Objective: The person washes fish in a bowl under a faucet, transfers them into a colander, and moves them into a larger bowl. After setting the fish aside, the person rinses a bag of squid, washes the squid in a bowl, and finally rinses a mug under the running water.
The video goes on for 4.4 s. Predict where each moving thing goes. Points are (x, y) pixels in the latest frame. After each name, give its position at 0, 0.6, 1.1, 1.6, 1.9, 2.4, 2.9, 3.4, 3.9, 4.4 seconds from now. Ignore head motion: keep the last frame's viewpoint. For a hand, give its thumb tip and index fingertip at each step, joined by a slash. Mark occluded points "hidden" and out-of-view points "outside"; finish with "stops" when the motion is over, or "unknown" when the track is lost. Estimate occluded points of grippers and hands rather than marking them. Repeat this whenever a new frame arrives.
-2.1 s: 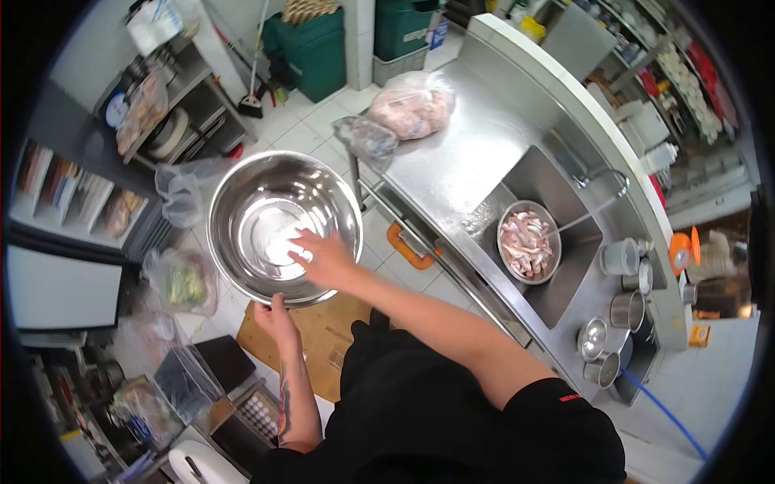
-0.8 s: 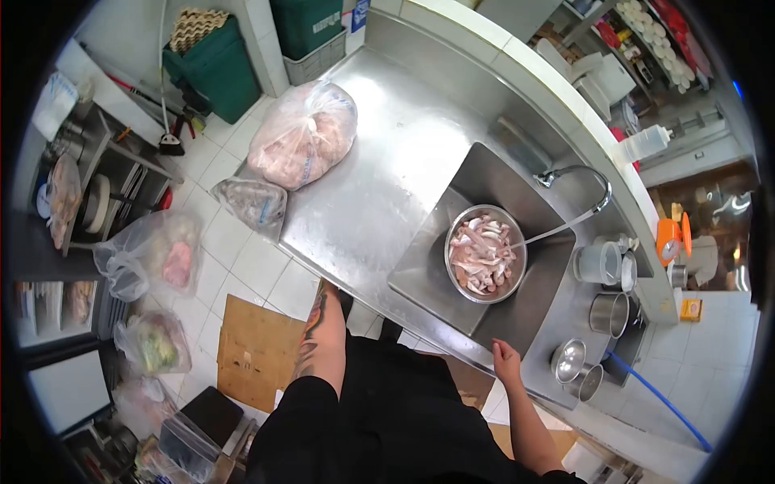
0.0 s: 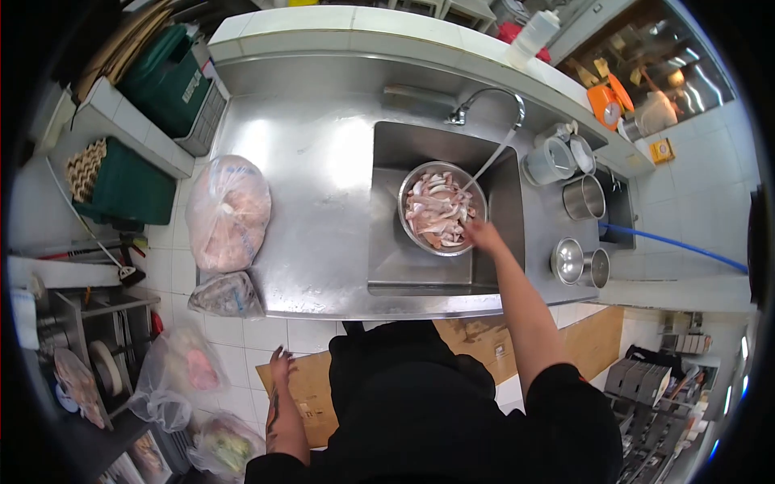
wide steel colander of pink fish pieces: (442, 208) (442, 208) (434, 212) (442, 217) (448, 223) (468, 219) (498, 219) (527, 229) (597, 209) (614, 195)
left hand: (286, 348)/(282, 342) (312, 380)/(308, 376) (337, 380)/(332, 377) (342, 380)/(338, 373) (324, 388)/(325, 381) (450, 258)/(438, 244) (473, 271)/(468, 263) (500, 283)/(497, 274) (586, 245)/(577, 226) (600, 197)/(596, 196)
right hand: (466, 223)/(466, 228) (498, 133)/(484, 128) (454, 240)/(451, 240) (461, 246)/(459, 242) (466, 259)/(463, 256) (482, 275)/(478, 269) (524, 277)/(519, 273) (574, 269)/(559, 264) (615, 255)/(612, 246) (625, 231)/(620, 227)

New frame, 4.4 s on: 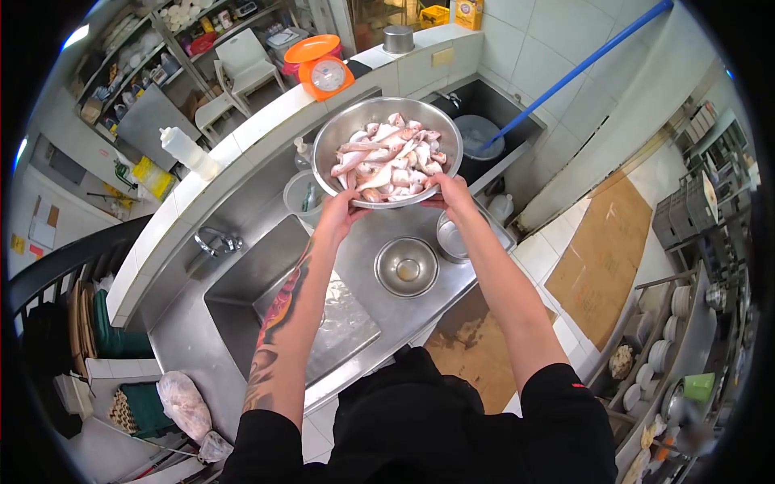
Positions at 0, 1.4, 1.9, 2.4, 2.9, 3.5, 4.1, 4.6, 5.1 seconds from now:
small steel bowl: (406, 266) (287, 339) (275, 376) (297, 362) (291, 368) (291, 368) (291, 368) (291, 368) hidden
small straight-sided steel pot: (453, 237) (339, 300) (319, 356) (295, 360) (315, 373) hidden hidden hidden hidden
large plastic bag of pink meat: (184, 405) (184, 405) (184, 405) (184, 405) (184, 405) (185, 402) (172, 353) (166, 349) (166, 349)
left hand: (355, 189)/(358, 188) (270, 357)/(267, 364) (257, 390)/(255, 395) (278, 375)/(271, 369) (218, 449)/(209, 448) (190, 416)/(169, 413) (182, 369)/(166, 368) outside/(231, 483) outside
right hand: (432, 176)/(427, 175) (363, 298)/(369, 295) (319, 343)/(319, 339) (311, 349)/(310, 338) (323, 345)/(326, 331) (338, 350)/(339, 341) (310, 384)/(311, 373) (241, 364)/(240, 361) (190, 478)/(187, 477)

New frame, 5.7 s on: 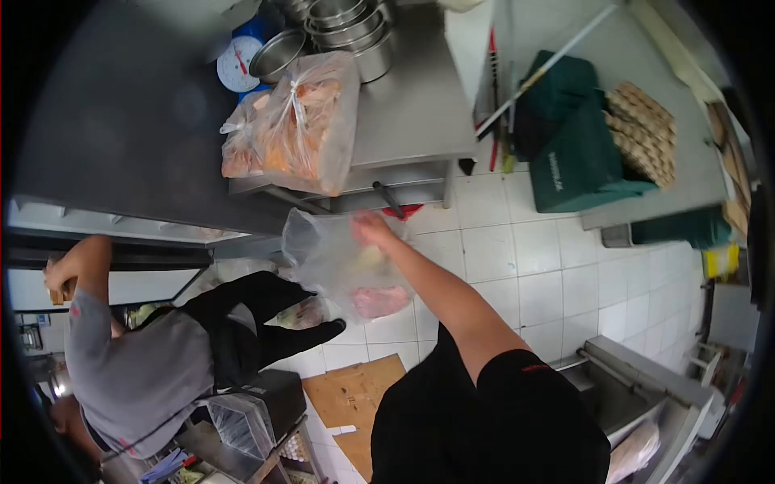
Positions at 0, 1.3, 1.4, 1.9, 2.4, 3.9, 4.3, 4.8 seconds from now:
stack of nested steel bowls: hidden (383, 259) (391, 260) (406, 260) (415, 263) (432, 274) (436, 272) (424, 274)
medium perforated steel colander: hidden hidden hidden hidden hidden hidden (427, 252) (412, 242)
left hand: (340, 473)/(329, 467) (347, 259)/(339, 240) (355, 260)/(347, 242) (369, 263)/(360, 263) (391, 284)/(386, 279) (396, 256)/(390, 247) (392, 278)/(392, 271) (371, 270)/(374, 266)
right hand: (350, 219)/(352, 214) (429, 302)/(431, 287) (436, 305)/(438, 288) (449, 306)/(451, 291) (456, 311)/(457, 298) (476, 322)/(477, 306) (475, 321)/(476, 306) (458, 314)/(460, 300)

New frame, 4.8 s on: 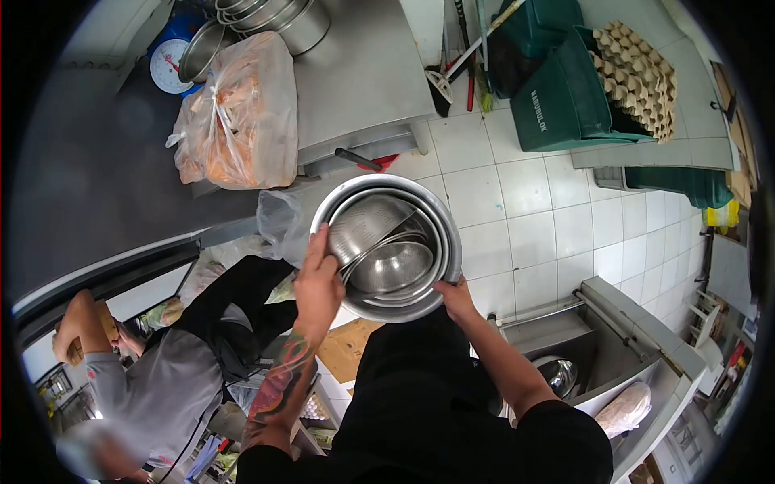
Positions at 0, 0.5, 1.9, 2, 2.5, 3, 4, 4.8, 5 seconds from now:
small plastic bag of grey squid: hidden hidden hidden (534, 437) (534, 437) (533, 439) (549, 457) (553, 433) (553, 430)
stack of nested steel bowls: (390, 252) (374, 225) hidden hidden hidden hidden hidden hidden hidden
medium perforated steel colander: (367, 230) (293, 260) (354, 262) (382, 264) (485, 406) (550, 477) (544, 427) stops
left hand: (329, 266)/(329, 262) (279, 304)/(274, 295) (340, 309)/(334, 294) (359, 309)/(359, 297) (452, 430)/(456, 422) (525, 457)/(553, 451) (558, 468)/(558, 461) (554, 438)/(552, 430) (552, 443)/(551, 435)
right hand: (434, 283)/(436, 267) (415, 249)/(415, 237) (431, 230)/(425, 227) (483, 289)/(475, 280) (490, 478)/(500, 462) outside (536, 441)/(535, 438) (553, 451)/(554, 448) (581, 467)/(586, 464)

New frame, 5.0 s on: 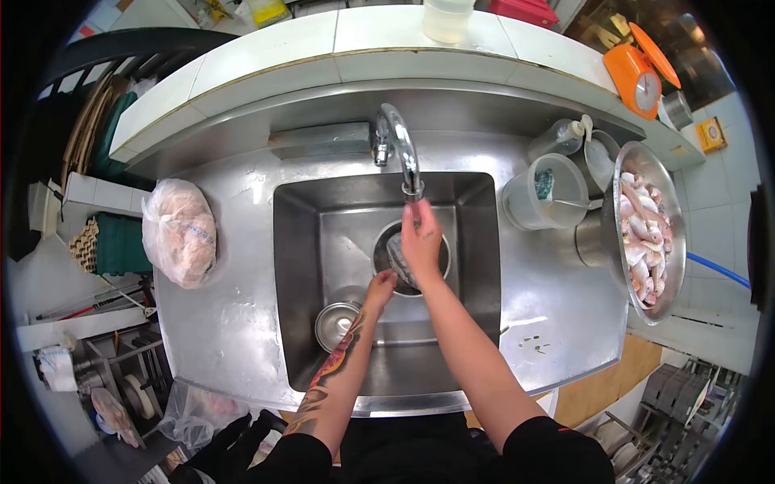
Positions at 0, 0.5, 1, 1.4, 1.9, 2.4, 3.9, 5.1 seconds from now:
small plastic bag of grey squid: (400, 258) (419, 259) (406, 257) (404, 267) (382, 294) (373, 289) (356, 291) (374, 288)
left hand: (396, 271)/(393, 268) (398, 265)/(401, 262) (404, 250)/(389, 250) (398, 255)/(383, 252) (378, 285)/(363, 280) (361, 286)/(340, 266) (345, 302)/(314, 274) (363, 286)/(340, 265)
right hand: (406, 210)/(417, 188) (384, 225)/(391, 210) (403, 249)/(420, 245) (403, 249)/(421, 253) (402, 254)/(404, 259) (405, 257)/(402, 258) (389, 270)/(385, 264) (374, 287)/(388, 285)

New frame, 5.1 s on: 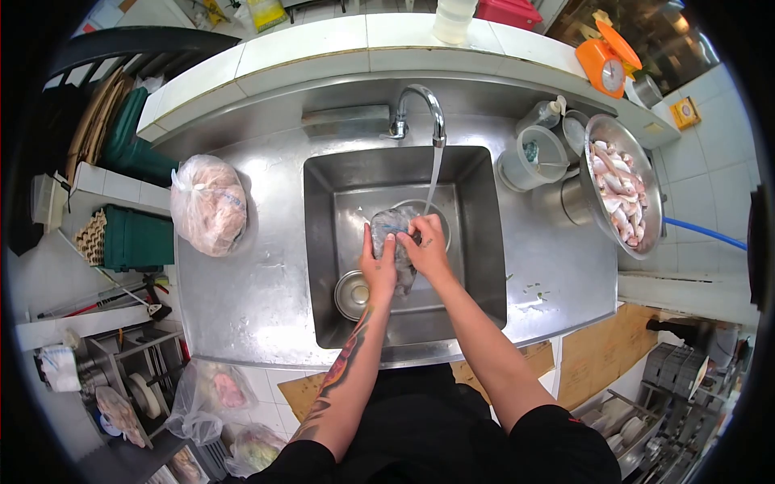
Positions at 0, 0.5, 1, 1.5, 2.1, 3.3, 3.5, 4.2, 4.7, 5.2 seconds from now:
small plastic bag of grey squid: (396, 242) (393, 244) (400, 270) (412, 257) (415, 257) (413, 247) (420, 240) (430, 228) (440, 222) (442, 213)
left hand: (390, 234)/(368, 220) (379, 229)/(382, 225) (399, 239)/(404, 237) (401, 247)/(399, 232) (388, 231)/(393, 235) (400, 237)/(398, 241) (403, 234)/(399, 235) (413, 206)/(405, 209) (428, 199)/(422, 198) (411, 207)/(415, 207)
right hand: (401, 233)/(412, 231) (413, 228)/(414, 205) (416, 235)/(409, 230) (428, 234)/(429, 234) (432, 236)/(417, 234) (432, 234)/(422, 236) (414, 242)/(437, 224) (428, 219)/(440, 213) (439, 214)/(448, 207) (459, 205)/(441, 202)

